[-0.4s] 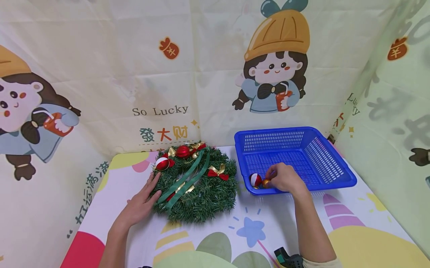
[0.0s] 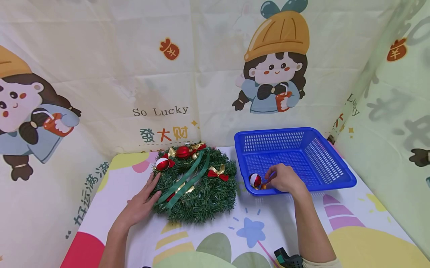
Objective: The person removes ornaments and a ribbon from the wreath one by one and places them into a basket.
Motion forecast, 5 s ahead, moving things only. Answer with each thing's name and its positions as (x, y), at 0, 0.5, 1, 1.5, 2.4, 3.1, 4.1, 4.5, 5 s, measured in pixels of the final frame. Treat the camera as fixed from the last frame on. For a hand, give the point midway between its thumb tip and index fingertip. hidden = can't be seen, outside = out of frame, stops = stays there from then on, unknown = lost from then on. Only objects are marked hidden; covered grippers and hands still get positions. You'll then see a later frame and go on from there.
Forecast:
right hand: (267, 186) (268, 186) (267, 185) (267, 182) (261, 171) (240, 160) (204, 159) (196, 155) (192, 155)

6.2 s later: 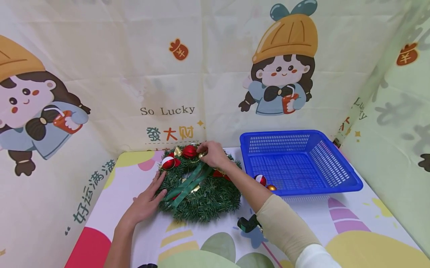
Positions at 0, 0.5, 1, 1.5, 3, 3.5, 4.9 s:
small pale gold ball ornament: (201, 156) (201, 157) (201, 156) (199, 155) (200, 153) (202, 154) (219, 156)
right hand: (197, 156) (199, 156) (198, 156) (195, 155) (197, 153) (200, 154) (218, 157)

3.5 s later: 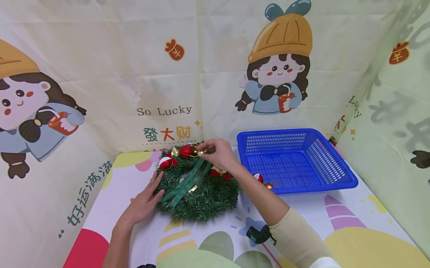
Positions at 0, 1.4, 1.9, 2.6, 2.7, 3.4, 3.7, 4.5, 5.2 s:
small pale gold ball ornament: (200, 153) (216, 155) (233, 155) (253, 156) (255, 157) (263, 163) (267, 166) (268, 175) (266, 179)
right hand: (197, 154) (215, 156) (232, 156) (253, 157) (255, 158) (263, 164) (266, 167) (269, 176) (268, 182)

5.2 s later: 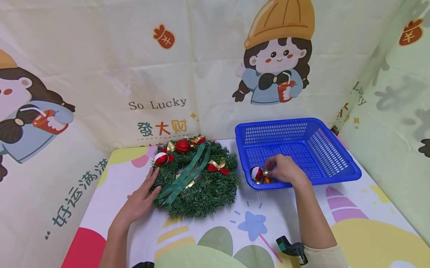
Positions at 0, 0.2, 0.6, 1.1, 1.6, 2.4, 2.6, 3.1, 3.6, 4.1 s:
right hand: (267, 175) (267, 175) (266, 174) (266, 173) (265, 172) (266, 166) (266, 164) (260, 157) (236, 147) (209, 148)

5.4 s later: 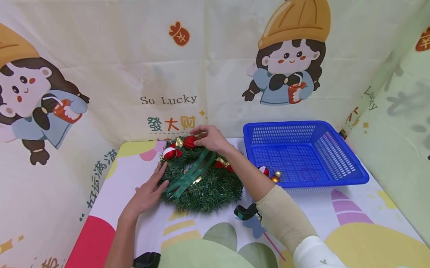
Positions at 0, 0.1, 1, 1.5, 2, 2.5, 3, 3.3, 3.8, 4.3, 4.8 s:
red ribbed ball ornament: (190, 142) (190, 142) (189, 142) (190, 142) (190, 141) (190, 140) (191, 137) (196, 136) (207, 137) (219, 140) (235, 142)
right hand: (190, 138) (190, 139) (188, 141) (188, 142) (189, 141) (189, 139) (190, 137) (196, 135) (207, 137) (220, 139) (237, 141)

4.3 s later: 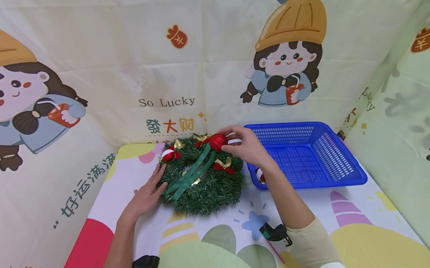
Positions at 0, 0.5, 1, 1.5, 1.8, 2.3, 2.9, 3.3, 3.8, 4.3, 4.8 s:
red ribbed ball ornament: (217, 142) (233, 145) (246, 146) (255, 148) (260, 149) (264, 150) (263, 155) (260, 157) (259, 159) stops
right hand: (219, 141) (235, 143) (249, 145) (258, 147) (263, 148) (266, 150) (264, 154) (262, 156) (260, 158) stops

